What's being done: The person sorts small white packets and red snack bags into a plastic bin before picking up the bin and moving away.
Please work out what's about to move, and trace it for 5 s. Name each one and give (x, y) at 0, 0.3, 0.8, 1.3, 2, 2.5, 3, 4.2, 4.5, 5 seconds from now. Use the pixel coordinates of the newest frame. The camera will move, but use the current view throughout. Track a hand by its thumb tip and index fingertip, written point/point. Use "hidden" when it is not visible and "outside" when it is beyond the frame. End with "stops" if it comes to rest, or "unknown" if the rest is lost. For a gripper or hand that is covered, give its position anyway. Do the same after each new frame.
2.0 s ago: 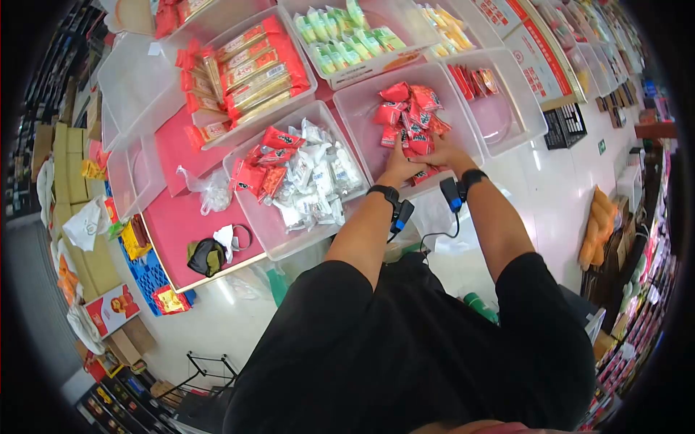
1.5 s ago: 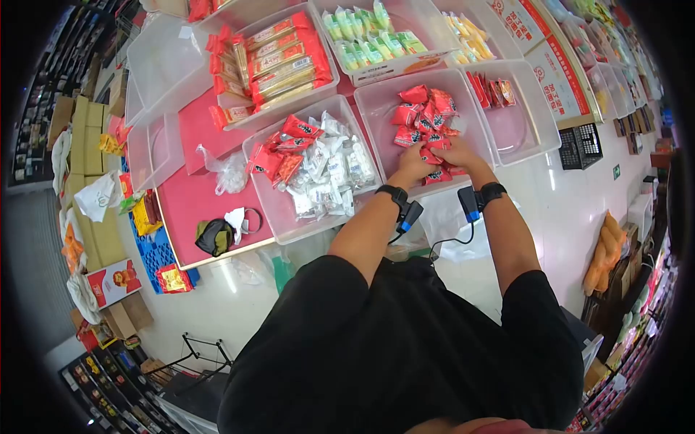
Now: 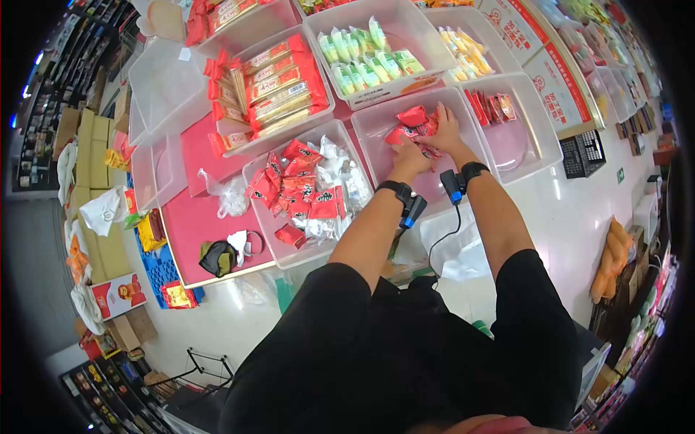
bunch of red snack bags: (416, 130) (413, 137) (426, 146) (346, 172) (308, 191) stops
small bunch of red snack bags: hidden hidden hidden (413, 163) (413, 163) (370, 199) (432, 216) (429, 211) (439, 224) (438, 210)
left hand: (437, 164)/(399, 132) (431, 164)/(394, 133) (435, 161)/(414, 137) (339, 188)/(314, 165) (297, 239)/(291, 233) (300, 238)/(300, 239) (288, 234)/(288, 238) (279, 233)/(279, 238) stops
right hand: (418, 140)/(440, 103) (415, 147)/(427, 116) (435, 174)/(428, 148) (335, 176)/(330, 145) (401, 124)/(420, 116) (373, 150)/(375, 154) (424, 193)/(419, 170) (420, 198)/(416, 163) stops

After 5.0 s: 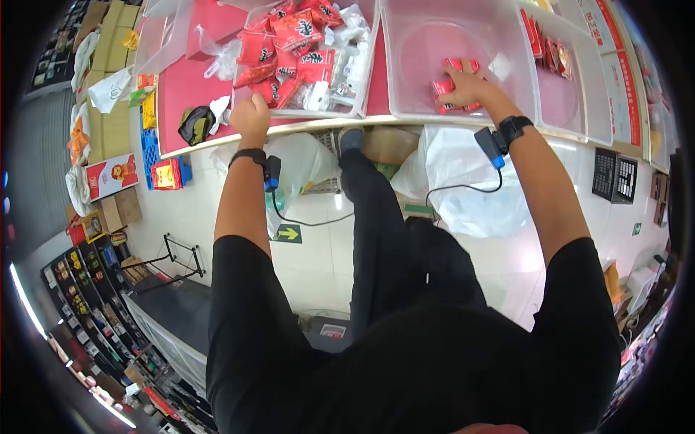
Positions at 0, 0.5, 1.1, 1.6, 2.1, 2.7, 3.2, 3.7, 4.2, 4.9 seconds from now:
clear plastic bin with white packets and red bags: (306, 59) (306, 57) (319, 88) hidden hidden (306, 64) stops
small bunch of red snack bags: (457, 86) (454, 85) (448, 90) hidden hidden (481, 84) (522, 78) (601, 115) (590, 60) (594, 40)

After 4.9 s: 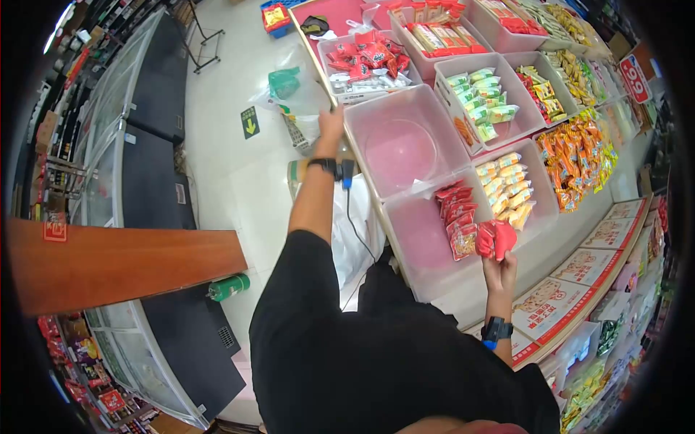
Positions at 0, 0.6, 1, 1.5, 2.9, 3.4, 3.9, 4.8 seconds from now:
clear plastic bin with white packets and red bags: (367, 67) (367, 68) (363, 66) (345, 68) (392, 201) (415, 273) (409, 272) (500, 243)
small bunch of red snack bags: (495, 239) (404, 88) (392, 64) hidden hidden hidden hidden hidden
left hand: (340, 102)/(326, 107) (340, 90)/(344, 86) (325, 85)/(329, 83) (310, 87)/(314, 80) (369, 304)/(337, 264) (403, 353)/(377, 328) (382, 330)/(372, 311) (474, 318)/(454, 272)
right hand: (506, 254)/(502, 231) (412, 82)/(415, 74) (423, 145)/(431, 129) (381, 88)/(383, 84) (477, 191)/(455, 157) (489, 282)/(476, 251) (482, 287)/(472, 261) (548, 260)/(544, 250)

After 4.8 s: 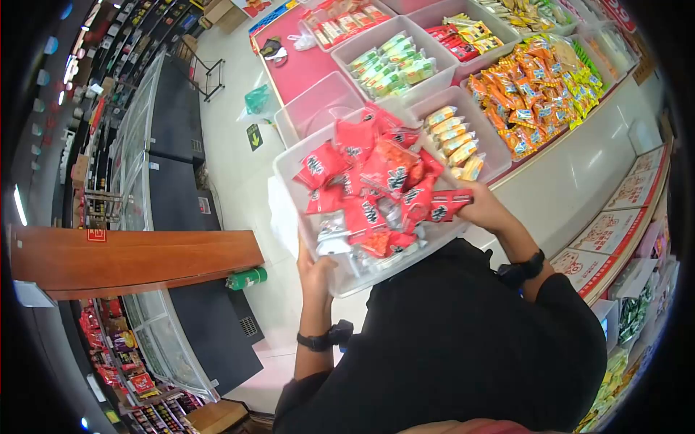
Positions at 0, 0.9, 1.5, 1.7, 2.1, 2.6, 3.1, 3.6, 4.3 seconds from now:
clear plastic bin with white packets and red bags: (371, 193) (453, 142) (448, 139) stops
clear plastic bin with ringed bottom: (320, 112) (320, 112) (320, 112) (320, 112) (320, 112) (320, 112) (320, 112) (326, 123) (286, 147)
red snack bag: hidden hidden hidden hidden (453, 124) (434, 111) (337, 157) (300, 154) (252, 182)
left hand: (332, 264)/(310, 220) (418, 180)/(398, 147) (426, 186)/(399, 156) (426, 190)/(401, 163) (404, 173)/(400, 174) (375, 170)/(371, 157) (330, 158)/(329, 152) (291, 150)/(294, 149) (247, 180)/(247, 181)
right hand: (454, 209)/(443, 197) (515, 145)/(504, 136) (508, 150)/(502, 138) (513, 155)/(512, 142) (459, 136)/(458, 108) (434, 119)/(431, 102) (346, 152)/(345, 143) (349, 149)/(347, 146) (329, 163)/(318, 162)

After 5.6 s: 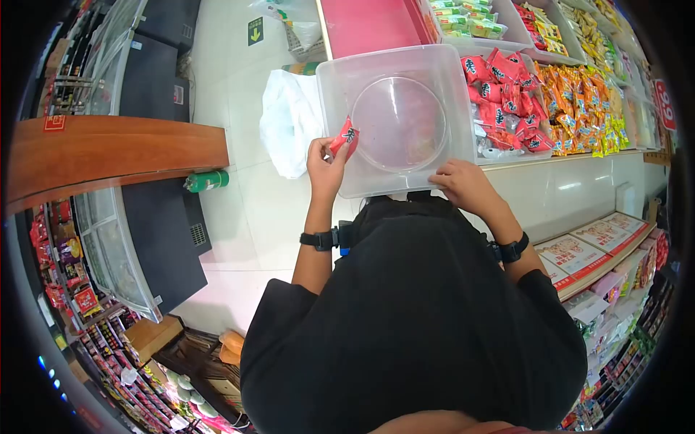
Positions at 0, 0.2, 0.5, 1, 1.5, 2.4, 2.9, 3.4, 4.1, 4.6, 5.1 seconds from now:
clear plastic bin with ringed bottom: (396, 122) (396, 120) (386, 110) (378, 142) (385, 148) (398, 153) (400, 155) (401, 145) (418, 144) (409, 154) (391, 157)
red snack bag: (344, 140) (345, 139) (327, 136) (324, 153) (336, 115) (351, 128) (363, 130) stops
red snack bag: hidden hidden hidden hidden hidden hidden hidden (512, 90) (516, 71) (391, 115) (388, 138)
left hand: (345, 147)/(337, 145) (345, 146)/(338, 144) (328, 146)/(319, 145) (318, 159)/(307, 153) (323, 139)/(325, 129) (338, 177)/(327, 141) (336, 182)/(323, 138) (341, 183)/(321, 133) (353, 182)/(337, 131) (344, 181)/(327, 139) (332, 186)/(316, 149)
right hand: (448, 187)/(435, 179) (448, 187)/(435, 181) (450, 188)/(436, 181) (444, 211)/(419, 207) (446, 214)/(425, 210) (366, 137)/(343, 125) (394, 112)/(380, 99) (503, 111)/(505, 84) (510, 76)/(511, 60) (397, 127)/(385, 103) (380, 143)/(376, 127)

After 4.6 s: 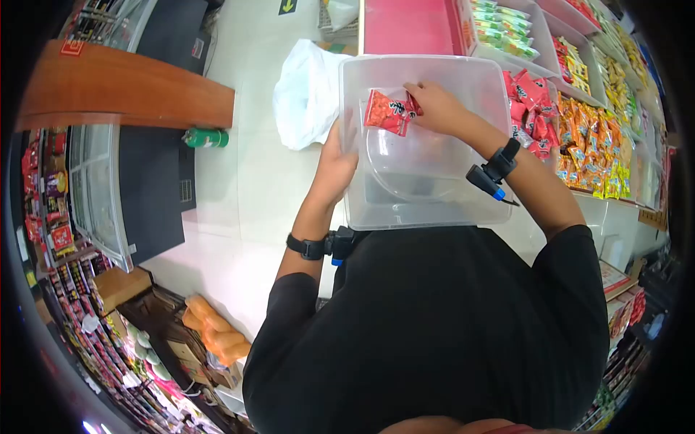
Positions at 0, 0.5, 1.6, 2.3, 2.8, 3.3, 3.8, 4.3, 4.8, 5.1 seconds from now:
clear plastic bin with ringed bottom: (424, 143) (403, 143) (400, 139) (402, 139) (401, 138) (401, 136) (405, 136) (402, 138) stops
red snack bag: (386, 113) (386, 113) (386, 113) (352, 115) (354, 107) stops
red snack bag: (413, 104) (403, 127) (403, 105) (403, 105) (403, 105) (390, 107) (398, 107) stops
red snack bag: hidden hidden hidden hidden hidden hidden (524, 83) (515, 74) (429, 115) (432, 103)
left hand: (355, 154)/(347, 108) (340, 157)/(332, 117) (338, 160)/(330, 119) (340, 160)/(330, 118) (341, 156)/(330, 118) (342, 154)/(330, 118) (338, 164)/(329, 119) (338, 161)/(328, 117) (339, 155)/(328, 118) (337, 161)/(330, 117)
right hand: (416, 116)/(410, 90) (395, 129)/(394, 113) (411, 112)/(408, 90) (358, 112)/(349, 104) (369, 112)/(355, 102) (399, 113)/(387, 90) (510, 85)/(514, 72) (510, 71)/(520, 60) (428, 112)/(432, 106) (428, 122)/(426, 121)

